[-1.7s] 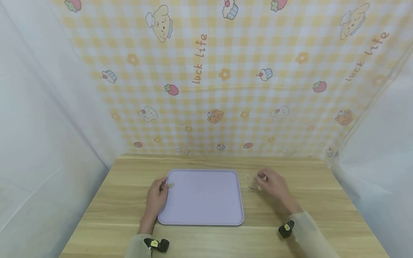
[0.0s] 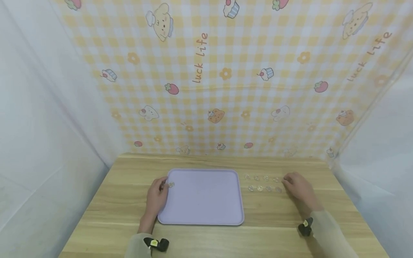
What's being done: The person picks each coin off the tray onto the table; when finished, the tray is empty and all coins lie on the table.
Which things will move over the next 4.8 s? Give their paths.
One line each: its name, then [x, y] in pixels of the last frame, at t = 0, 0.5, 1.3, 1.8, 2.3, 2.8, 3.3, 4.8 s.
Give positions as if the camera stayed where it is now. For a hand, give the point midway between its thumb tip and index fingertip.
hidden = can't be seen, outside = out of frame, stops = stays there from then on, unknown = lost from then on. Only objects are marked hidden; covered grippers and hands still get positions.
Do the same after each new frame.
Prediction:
right hand: [283, 182] [283, 181] [278, 173] [271, 174] [263, 176] [257, 176] [246, 176] [206, 180]

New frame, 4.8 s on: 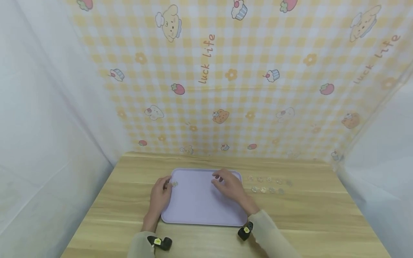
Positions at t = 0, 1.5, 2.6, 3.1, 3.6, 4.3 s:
right hand: [210, 180] [174, 185] [172, 186] [171, 186] [171, 186] [176, 188]

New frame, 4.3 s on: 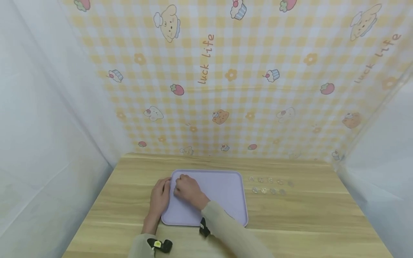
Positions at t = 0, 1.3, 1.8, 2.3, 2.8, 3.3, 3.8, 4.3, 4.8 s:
small metal coin: [177, 187] [187, 186] [197, 186] [212, 185] [234, 186] [252, 186] [267, 187] [283, 188] [293, 192]
right hand: [176, 190] [184, 187] [194, 188] [210, 186] [231, 187] [250, 186] [266, 187] [282, 188] [293, 191]

